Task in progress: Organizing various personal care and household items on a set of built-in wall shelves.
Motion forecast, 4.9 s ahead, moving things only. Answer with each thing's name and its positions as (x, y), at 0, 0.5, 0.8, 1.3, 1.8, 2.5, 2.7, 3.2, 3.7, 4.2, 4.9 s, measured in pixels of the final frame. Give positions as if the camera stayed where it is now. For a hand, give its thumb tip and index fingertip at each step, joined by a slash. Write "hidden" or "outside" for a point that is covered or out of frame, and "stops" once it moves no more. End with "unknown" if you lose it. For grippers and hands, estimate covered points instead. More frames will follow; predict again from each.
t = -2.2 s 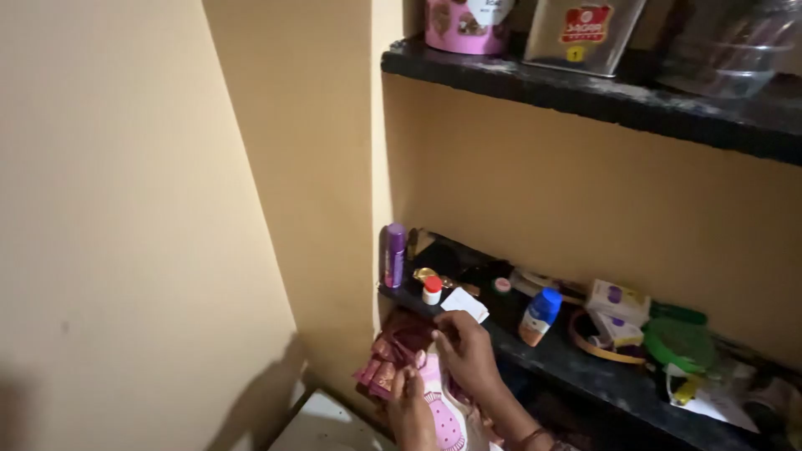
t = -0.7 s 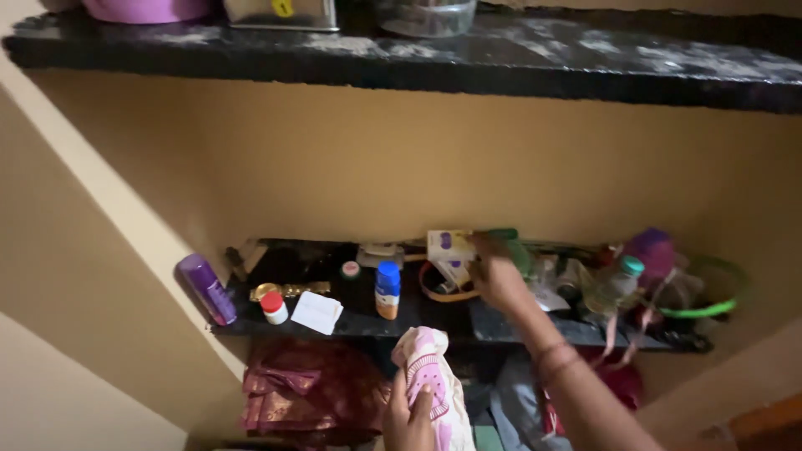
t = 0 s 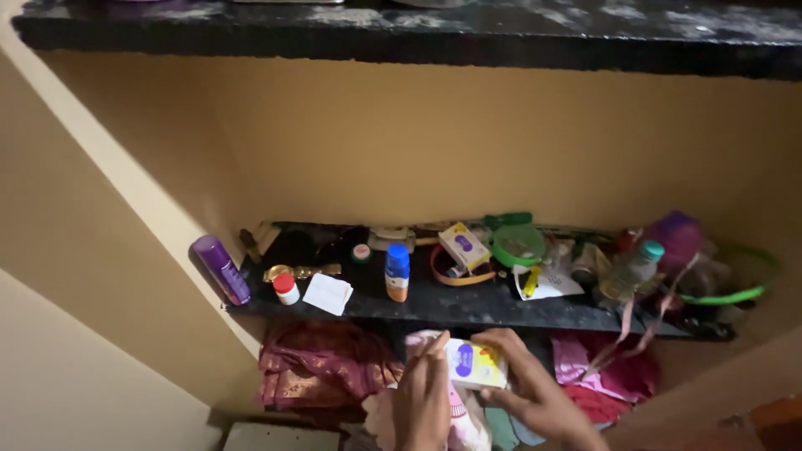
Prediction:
pink and white cloth: (459, 413) (424, 338) (426, 437) (426, 358) (444, 352) (391, 359) (381, 356) (369, 347) (445, 310) (472, 325) (442, 366)
white and yellow soap box: (476, 363) (473, 379) (472, 388) (460, 395) (476, 404) (458, 389) (456, 384) (447, 367) (561, 227) outside outside
left hand: (436, 352)/(443, 334) (491, 357)/(484, 328) (408, 351)/(427, 352) (476, 435)/(442, 364) (480, 429)/(452, 367) (455, 414)/(436, 364) (454, 407)/(432, 362) (444, 375)/(422, 336) (517, 348)/(448, 235) (483, 230)/(449, 242) (439, 321)/(422, 309)
right hand: (479, 396)/(474, 341) (472, 420)/(473, 349) (477, 432)/(482, 356) (481, 438)/(475, 372) (507, 434)/(499, 376) (502, 384)/(499, 363) (497, 384)/(498, 365) (498, 368)/(488, 343) (590, 303)/(591, 225) outside (447, 275)/(469, 254)

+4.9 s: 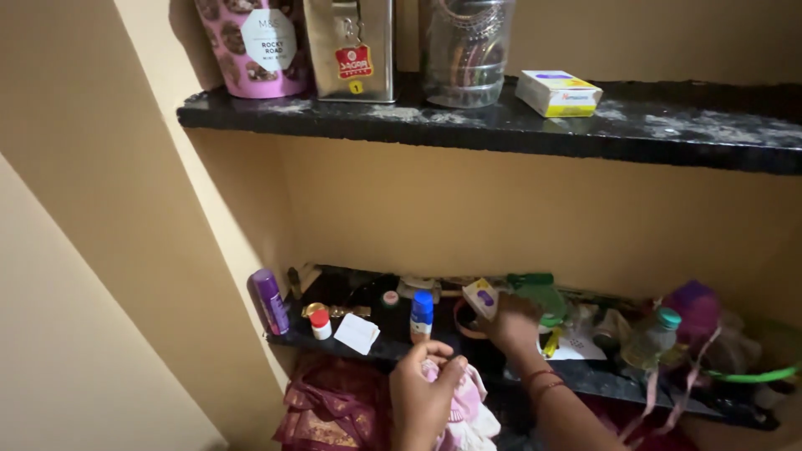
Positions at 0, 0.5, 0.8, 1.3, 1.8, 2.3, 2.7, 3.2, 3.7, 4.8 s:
pink and white cloth: (464, 407) (468, 439) outside outside outside outside outside outside outside outside
white and yellow soap box: (482, 298) (464, 355) (490, 386) (499, 406) (499, 413) (497, 418) (512, 418) (531, 410) outside outside
left hand: (463, 363)/(449, 350) (455, 343)/(449, 326) (467, 367)/(474, 364) (484, 392)/(490, 382) (472, 386)/(495, 398) (478, 398)/(495, 409) (511, 413)/(506, 402) (542, 426)/(509, 376) (533, 430)/(538, 434) outside
right hand: (477, 328)/(499, 310) (472, 402)/(484, 339) (499, 417)/(509, 378) (522, 387)/(522, 394) (509, 429)/(496, 402) (509, 432)/(500, 414) (553, 429)/(556, 394) outside/(565, 403) outside outside

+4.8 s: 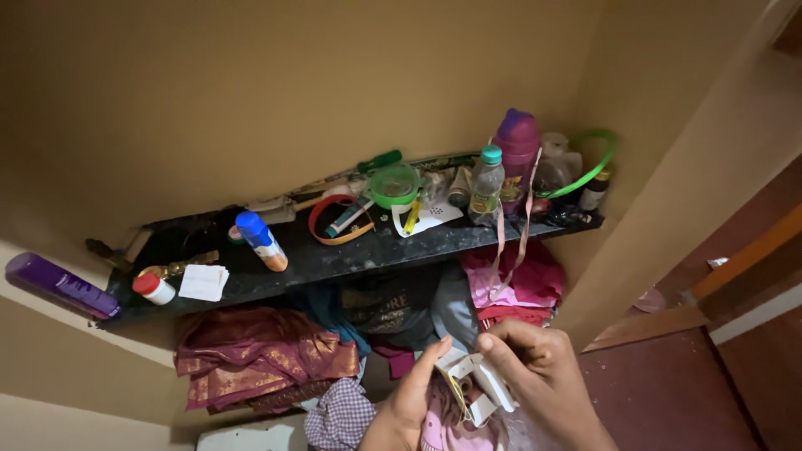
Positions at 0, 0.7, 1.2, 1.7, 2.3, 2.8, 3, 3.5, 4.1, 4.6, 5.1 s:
pink and white cloth: (454, 428) (435, 384) (389, 338) (351, 311) (257, 245) (301, 207) (389, 170) (547, 100) (614, 62) (508, 47) (496, 39)
white and yellow soap box: (474, 383) (442, 349) (383, 305) (194, 86) outside outside outside outside outside outside outside
left hand: (444, 338)/(475, 369) (410, 313)/(437, 320) (359, 280)/(378, 282) unknown
right hand: (483, 342)/(481, 357) (452, 340)/(463, 321) (405, 320)/(402, 286) (333, 126)/(327, 48) outside outside outside outside outside outside outside

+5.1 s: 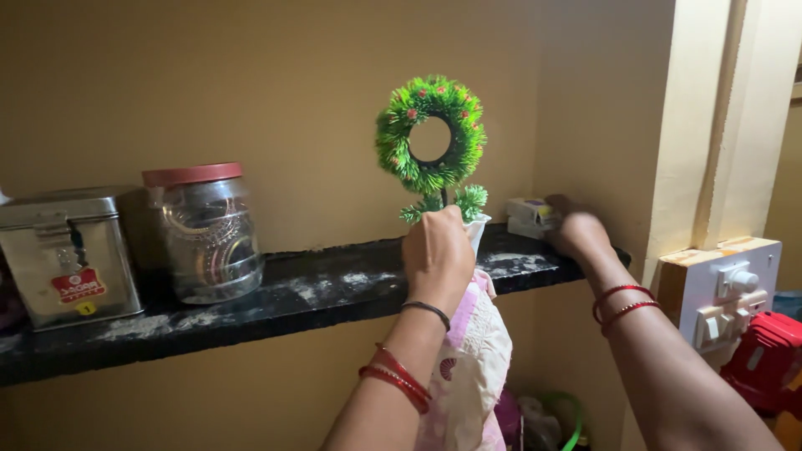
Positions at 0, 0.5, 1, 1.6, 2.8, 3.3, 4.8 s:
pink and white cloth: (471, 363) (467, 366) (424, 376) (434, 373) (487, 380) outside outside
white and yellow soap box: (529, 228) (553, 227) (553, 227) (538, 228) (549, 222) (486, 417) outside
white and yellow soap box: (530, 210) (543, 208) (543, 208) (541, 210) (555, 205) (509, 403) outside
artificial ring plant in white pot: (436, 173) (439, 172) (452, 171) stops
left hand: (460, 226)/(458, 229) (466, 233)/(454, 219) (436, 225)/(420, 252) (457, 246)/(431, 262) (529, 255)/(507, 260) (451, 443)/outside outside
right hand: (544, 234)/(552, 195) (483, 249)/(511, 201) (470, 259)/(516, 204) (538, 240)/(556, 180) (554, 227)/(560, 194) (501, 448)/(520, 395) outside

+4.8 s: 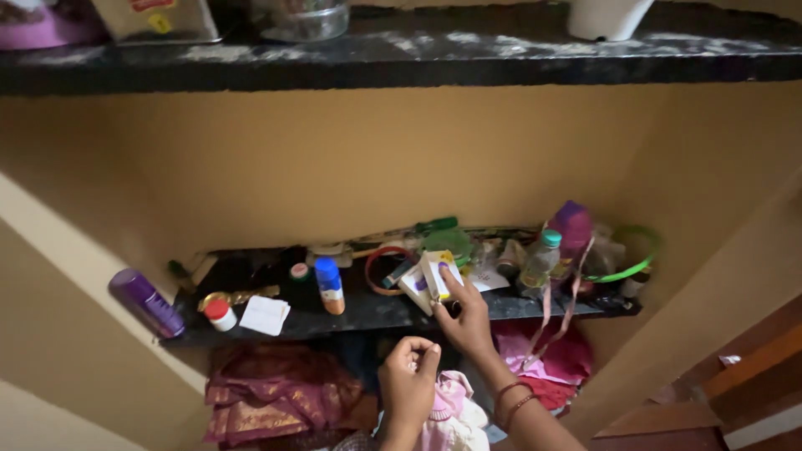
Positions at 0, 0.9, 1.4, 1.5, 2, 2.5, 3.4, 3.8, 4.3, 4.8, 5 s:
pink and white cloth: (454, 413) (379, 439) outside outside outside outside outside (356, 442) outside (383, 418) (386, 407)
white and yellow soap box: (419, 289) (367, 310) stops
white and yellow soap box: (441, 274) (379, 291) (367, 289) stops
purple spray can: (147, 304) (147, 304) (147, 304) (147, 304) (147, 304) (119, 328) (339, 423) (378, 372) (393, 392) (408, 376) (413, 370)
left hand: (437, 347)/(434, 350) (356, 366)/(356, 369) (281, 401)/(307, 404) (265, 413)/(298, 412) (225, 431)/(197, 423) outside (314, 387)/(322, 387) (331, 386)/(328, 346) (402, 447)/(383, 392) (385, 368)/(373, 354) (378, 350)/(367, 329)
right hand: (434, 307)/(442, 267) (378, 326)/(373, 289) (358, 341)/(360, 326) (342, 371)/(336, 374) (258, 431)/(271, 416) (105, 345)/(119, 317) outside/(320, 418) (369, 392)/(362, 359) (374, 360)/(374, 341) (388, 351)/(367, 350) (395, 365)/(379, 355)

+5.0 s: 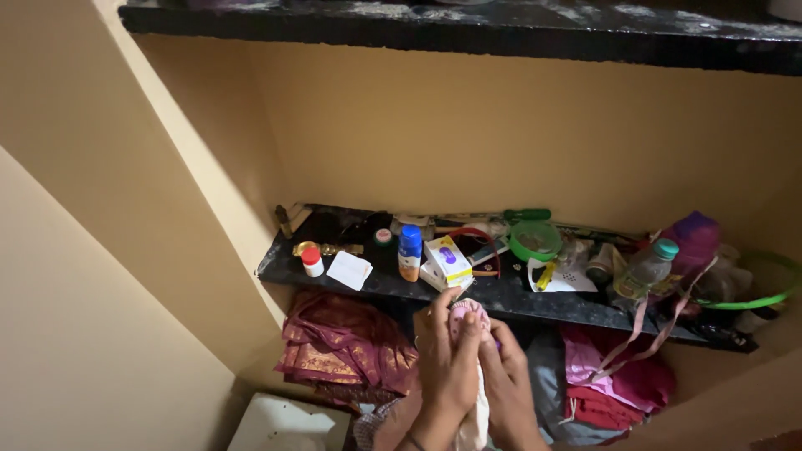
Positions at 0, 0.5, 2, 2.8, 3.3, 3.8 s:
pink and white cloth: (471, 370) (469, 378) (467, 381) (485, 330) (469, 302) (453, 247)
purple spray can: (495, 343) (561, 320) (545, 351) (514, 347) (715, 54) outside
left hand: (471, 315)/(458, 295) (456, 326)/(467, 316) (428, 344)/(454, 335) (490, 311)/(495, 309) (445, 262)/(451, 252) (426, 196)/(432, 176)
right hand: (482, 333)/(465, 322) (629, 285)/(599, 281) (579, 316)/(556, 314) (510, 324)/(500, 311) (710, 38)/outside outside

